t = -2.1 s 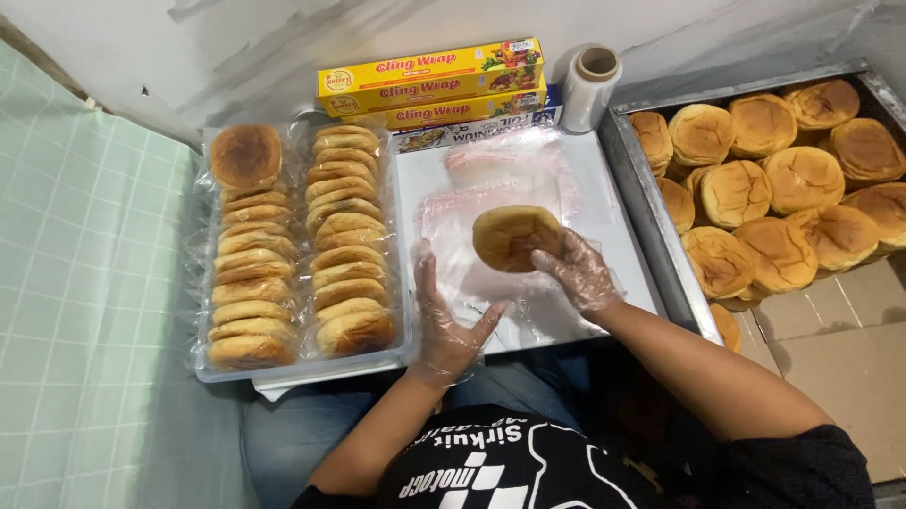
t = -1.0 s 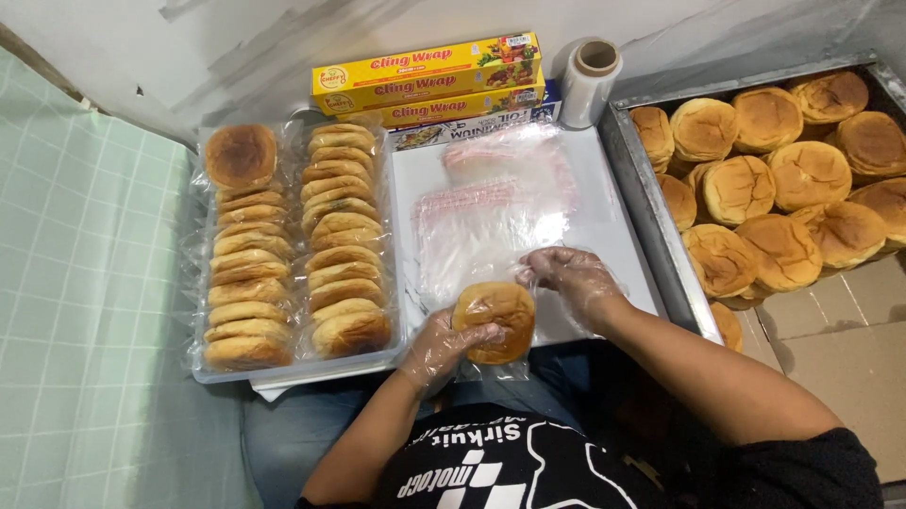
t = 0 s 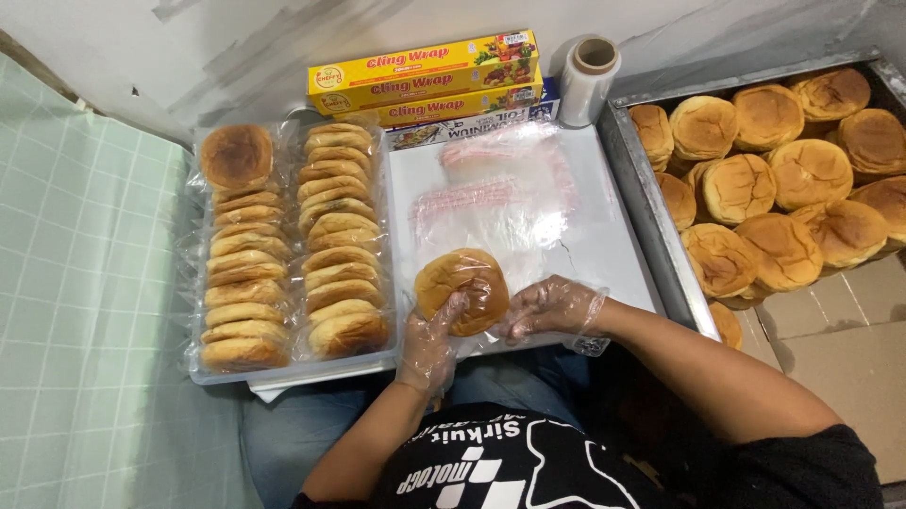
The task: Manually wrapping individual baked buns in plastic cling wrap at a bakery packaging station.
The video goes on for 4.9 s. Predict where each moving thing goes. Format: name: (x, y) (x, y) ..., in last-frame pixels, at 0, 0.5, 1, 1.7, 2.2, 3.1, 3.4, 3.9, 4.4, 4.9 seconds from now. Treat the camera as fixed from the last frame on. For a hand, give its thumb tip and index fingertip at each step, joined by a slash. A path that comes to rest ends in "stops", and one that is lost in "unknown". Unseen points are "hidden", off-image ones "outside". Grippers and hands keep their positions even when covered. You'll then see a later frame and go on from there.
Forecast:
bun in clear plastic bag: (462, 291) (485, 305) (492, 370) (185, 168) (234, 145) (235, 139) (228, 146) stops
clear plastic bag: hidden hidden hidden (473, 245) (473, 245) (473, 245) (473, 245) (473, 245) (482, 223) (474, 253)
left hand: (467, 292)/(466, 287) (490, 325)/(469, 286) (471, 368)/(474, 334) (158, 162)/(160, 166) (229, 135)/(200, 139) (286, 142)/(256, 89) (406, 272)/(383, 208) (467, 296)/(429, 260) (453, 300)/(410, 260) (438, 300)/(411, 259)
right hand: (511, 337)/(503, 323) (508, 316)/(501, 284) (514, 355)/(498, 331) (553, 237)/(534, 248) (549, 238)/(533, 243) (543, 238)/(532, 241) (526, 268)/(520, 255) (517, 287)/(507, 276) (544, 222)/(536, 223) (501, 303)/(496, 298)

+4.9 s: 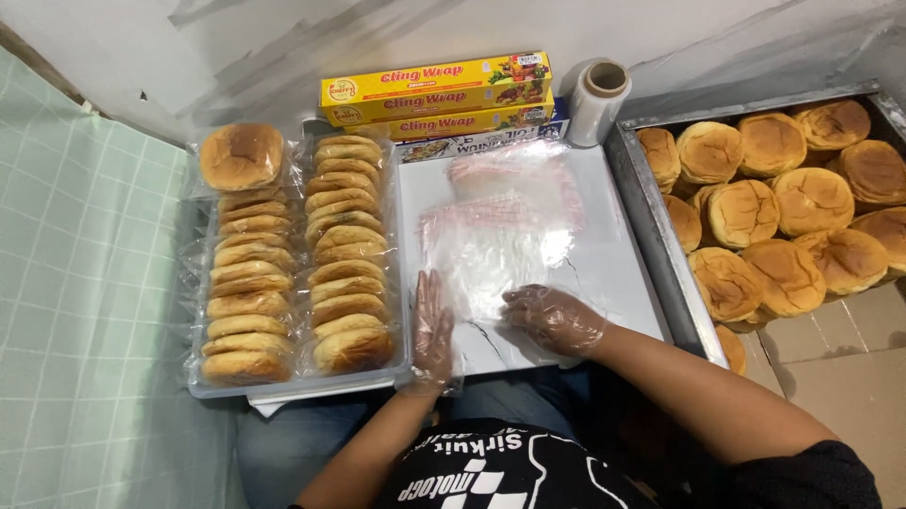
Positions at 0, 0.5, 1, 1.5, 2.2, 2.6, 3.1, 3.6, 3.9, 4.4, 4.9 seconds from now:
clear plastic bag: (484, 269) (483, 266) (483, 265) (490, 264) (482, 352) (487, 344) (504, 374) (511, 374) (500, 356) (499, 356) (501, 365)
left hand: (446, 314)/(419, 272) (444, 315)/(428, 272) (440, 317)/(419, 272) (437, 319)/(424, 275) (370, 386)/(435, 304) (451, 340)/(451, 296) (483, 357)/(494, 316) (486, 359)/(502, 331) (480, 354)/(495, 335) (479, 353)/(491, 327) (474, 341)/(456, 303)
right hand: (510, 320)/(505, 315) (515, 317)/(508, 299) (513, 310)/(503, 296) (544, 246)/(540, 242) (530, 379)/(516, 362) (513, 386)/(494, 353) (507, 341)/(509, 322) (504, 353)/(505, 312) (513, 343)/(517, 330) (513, 347)/(516, 324) (524, 313)/(520, 307)

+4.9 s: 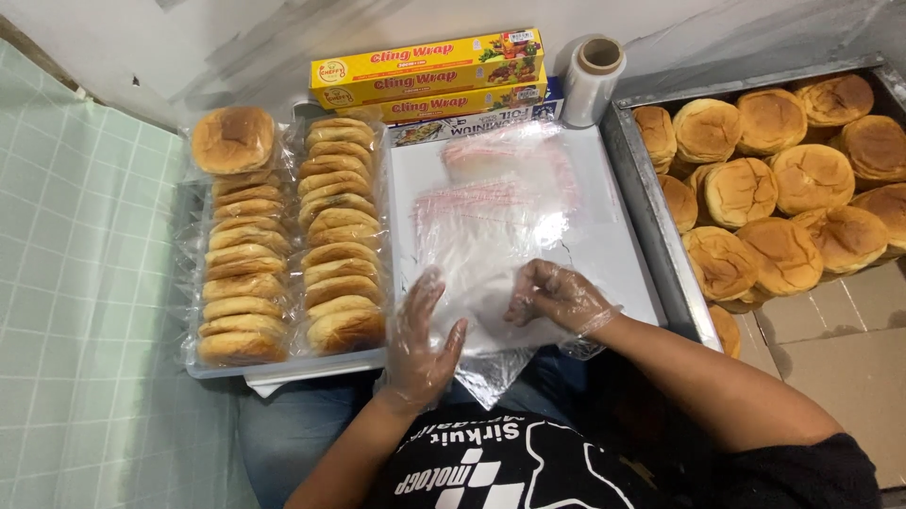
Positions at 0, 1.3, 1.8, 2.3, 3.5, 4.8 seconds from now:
round golden bun: (719, 262) (719, 262) (719, 262) (719, 262) (719, 262) (514, 290)
clear plastic bag: (493, 346) (479, 303) (495, 324) (522, 326) (849, 240) (562, 292)
left hand: (466, 322)/(447, 284) (481, 333)/(462, 295) (501, 333)/(500, 311) (549, 366)/(558, 355) (470, 287)/(481, 264) (470, 285)/(473, 255)
right hand: (518, 296)/(514, 290) (504, 331)/(510, 323) (492, 355)/(485, 323) (480, 336)/(461, 290) (762, 241)/(777, 226) (531, 281)/(521, 261)

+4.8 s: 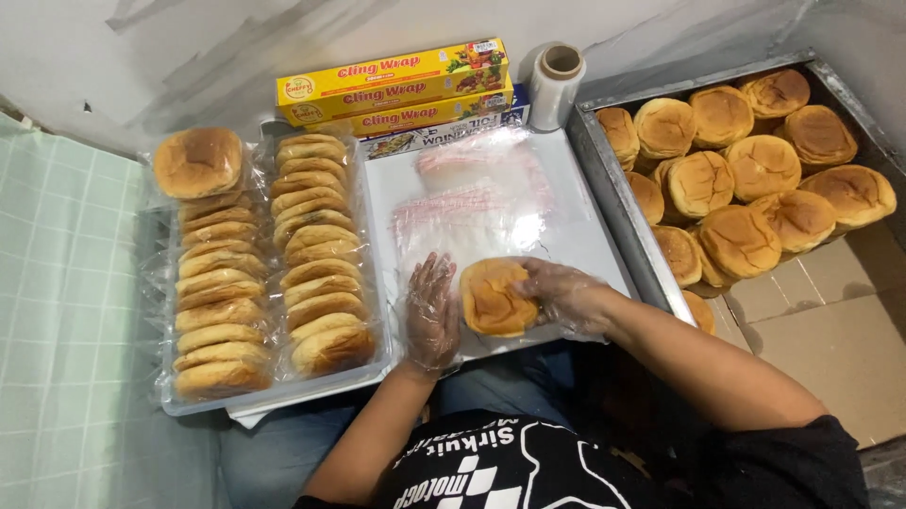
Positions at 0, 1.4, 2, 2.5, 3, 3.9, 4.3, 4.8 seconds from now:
round golden bun: (498, 296) (477, 314) (455, 298) (466, 292) (500, 306) (484, 278) (474, 273) (478, 280)
clear plastic bag: (545, 294) (511, 310) (483, 292) (482, 294) (497, 306) (485, 282) (478, 284) (482, 294)
left hand: (454, 295)/(455, 264) (453, 306)/(455, 283) (452, 297)/(448, 286) (472, 300)/(463, 285) (451, 305)/(438, 274) (438, 293)/(446, 296) (458, 320)/(461, 319) (478, 337)/(460, 344)
right hand: (514, 285)/(502, 267) (504, 318)/(486, 271) (516, 263)/(515, 240) (509, 313)/(482, 255) (520, 255)/(492, 262) (535, 258)/(527, 257) (535, 279)/(517, 279) (531, 300)/(526, 299)

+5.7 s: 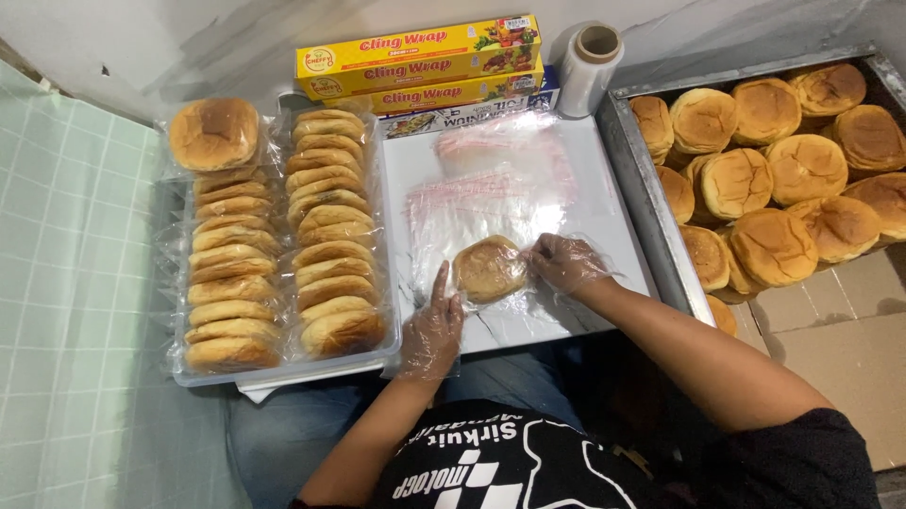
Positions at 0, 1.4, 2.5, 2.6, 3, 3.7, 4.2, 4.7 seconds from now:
round golden bun: (490, 267) (484, 264) (478, 323) (481, 326) (487, 333) (442, 301) (480, 311) (478, 295)
clear plastic bag: (491, 276) (485, 273) (481, 325) (484, 327) (489, 327) (453, 305) (480, 312) (478, 295)
left hand: (453, 301)/(451, 276) (447, 295)/(438, 264) (486, 320)/(478, 309) (487, 320)/(478, 308) (494, 330)/(482, 314) (449, 295)/(443, 294) (479, 316)/(465, 297) (456, 305)/(448, 282)
right hand: (525, 261)/(531, 267) (501, 291)/(484, 261) (500, 318)/(496, 301) (503, 314)/(503, 290) (526, 257)/(522, 255) (507, 359)/(503, 325) (503, 316)/(496, 286) (501, 312)/(497, 294)

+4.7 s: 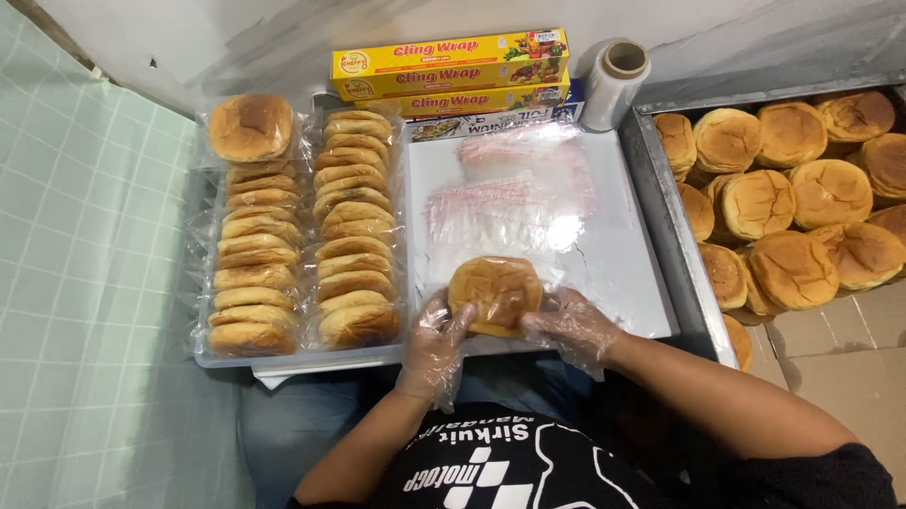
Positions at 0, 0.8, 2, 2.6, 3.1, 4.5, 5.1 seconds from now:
round golden bun: (495, 296) (387, 141) (360, 132) stops
clear plastic bag: (495, 296) (392, 141) (361, 132) stops
clear plastic bag: hidden hidden (485, 249) (486, 248) (490, 230) (494, 257) (492, 267)
left hand: (473, 305)/(465, 283) (381, 302)/(319, 266) (439, 342)/(405, 322) (457, 278)/(425, 240) (475, 295)/(440, 246) (457, 286)/(462, 258) (455, 292)/(454, 257)
right hand: (516, 314)/(513, 298) (401, 142)/(419, 135) (520, 327)/(518, 270) (519, 296)/(509, 285) (528, 233)/(523, 235) (518, 264)/(512, 235) (512, 274)/(512, 249)

